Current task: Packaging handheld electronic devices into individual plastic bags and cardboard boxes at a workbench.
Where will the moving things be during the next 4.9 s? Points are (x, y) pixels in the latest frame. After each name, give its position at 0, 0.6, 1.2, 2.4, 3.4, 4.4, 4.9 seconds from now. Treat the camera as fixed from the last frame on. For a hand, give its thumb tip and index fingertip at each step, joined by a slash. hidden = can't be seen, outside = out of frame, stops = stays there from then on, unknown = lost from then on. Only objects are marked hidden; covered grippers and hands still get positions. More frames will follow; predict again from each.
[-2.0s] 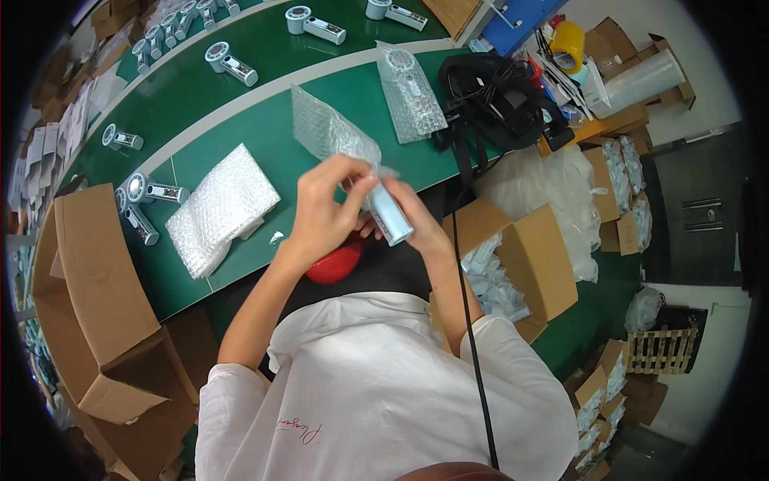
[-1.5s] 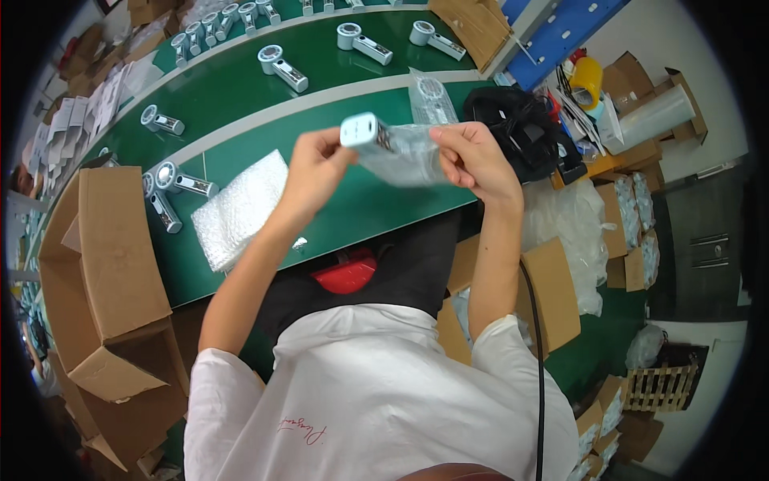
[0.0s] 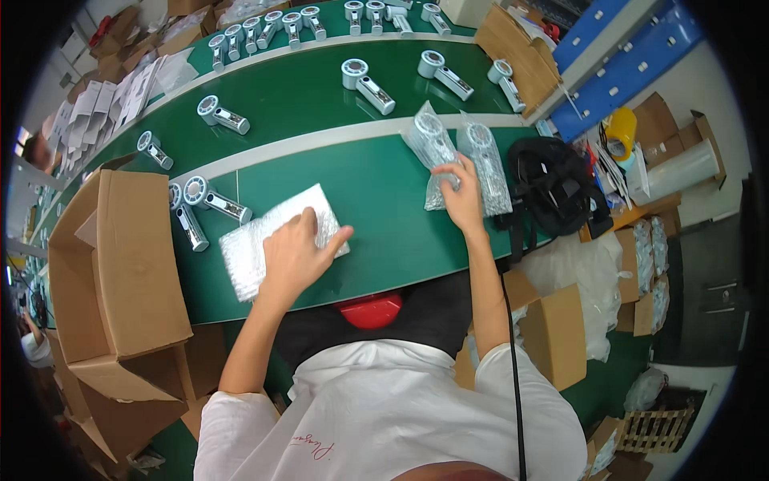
light blue handheld fan: (506, 84) (496, 77) (330, 170) (451, 205) (409, 172) (390, 159) (390, 159)
light blue handheld fan: (445, 75) (445, 75) (445, 75) (445, 75) (445, 75) (505, 75) (429, 173)
bubble wrap bag: (292, 233) (294, 236) (291, 237) (403, 156) (404, 170) (389, 173) (389, 173)
bubble wrap bag: hidden hidden hidden (284, 245) (291, 238) (295, 233) (298, 236)
left hand: (331, 232)/(309, 239) (308, 248)/(304, 258) (309, 235)/(305, 247) (409, 185)/(401, 192) (347, 225)/(333, 224) (313, 233)/(310, 242) (314, 230)/(314, 234)
right hand: (443, 184)/(437, 171) (505, 94)/(514, 91) (396, 188)/(400, 160) (453, 202)/(425, 192) (399, 196)/(401, 174) (507, 88)/(520, 96) (394, 209)/(398, 185)

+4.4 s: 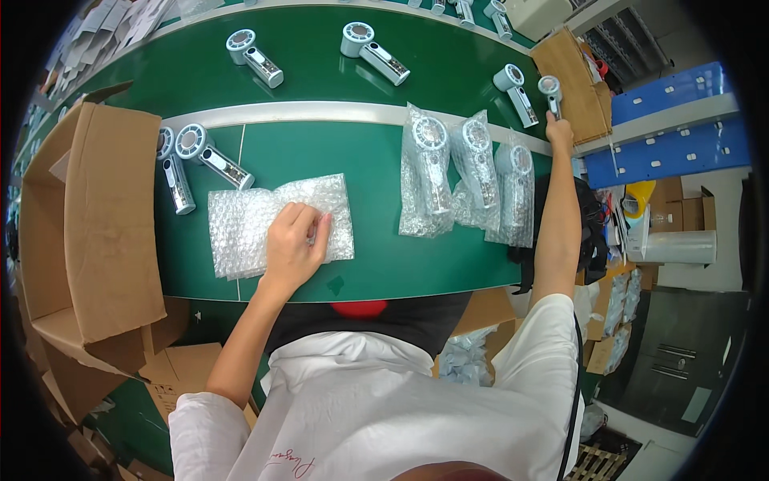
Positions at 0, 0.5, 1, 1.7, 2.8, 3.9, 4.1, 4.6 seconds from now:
light blue handheld fan: (552, 99) (473, 186) (347, 208) (411, 196) (434, 166) (404, 179) (388, 174) (372, 169)
light blue handheld fan: (515, 94) (515, 94) (515, 94) (515, 94) (515, 94) (515, 94) (515, 94) (555, 110)
bubble wrap bag: (309, 219) (312, 222) (311, 226) (382, 144) (425, 155) (397, 178) (387, 172) (369, 181)
bubble wrap bag: hidden hidden hidden (316, 256) (316, 256) (316, 256) (316, 256) (319, 217)
left hand: (324, 217)/(319, 228) (325, 215)/(324, 218) (291, 186)/(295, 198) (414, 192)/(406, 197) (449, 104)/(434, 117) (437, 170)/(419, 169) (363, 218)/(335, 214) (313, 239)/(305, 241)
right hand: (549, 111)/(557, 123) (425, 217)/(435, 189) (370, 241)/(373, 206) (460, 198)/(429, 177) (476, 190)/(449, 156) (423, 169)/(410, 152) (391, 211)/(385, 187) (556, 123)/(561, 119)

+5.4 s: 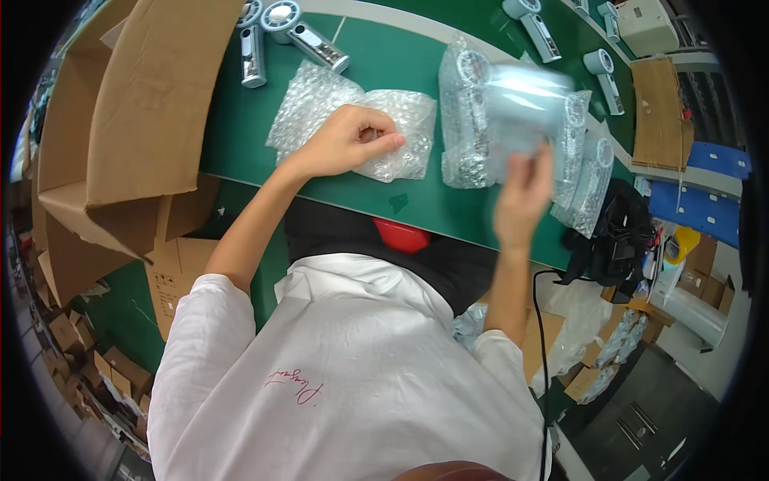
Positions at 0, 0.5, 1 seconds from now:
light blue handheld fan: (525, 118) (420, 175) (517, 184)
bubble wrap bag: (387, 133) (359, 154) (495, 89)
left hand: (395, 140)/(388, 147) (397, 111)/(391, 129) (458, 166)/(448, 163)
right hand: (520, 153)/(531, 133) (447, 190)/(462, 159) (512, 176)/(513, 144)

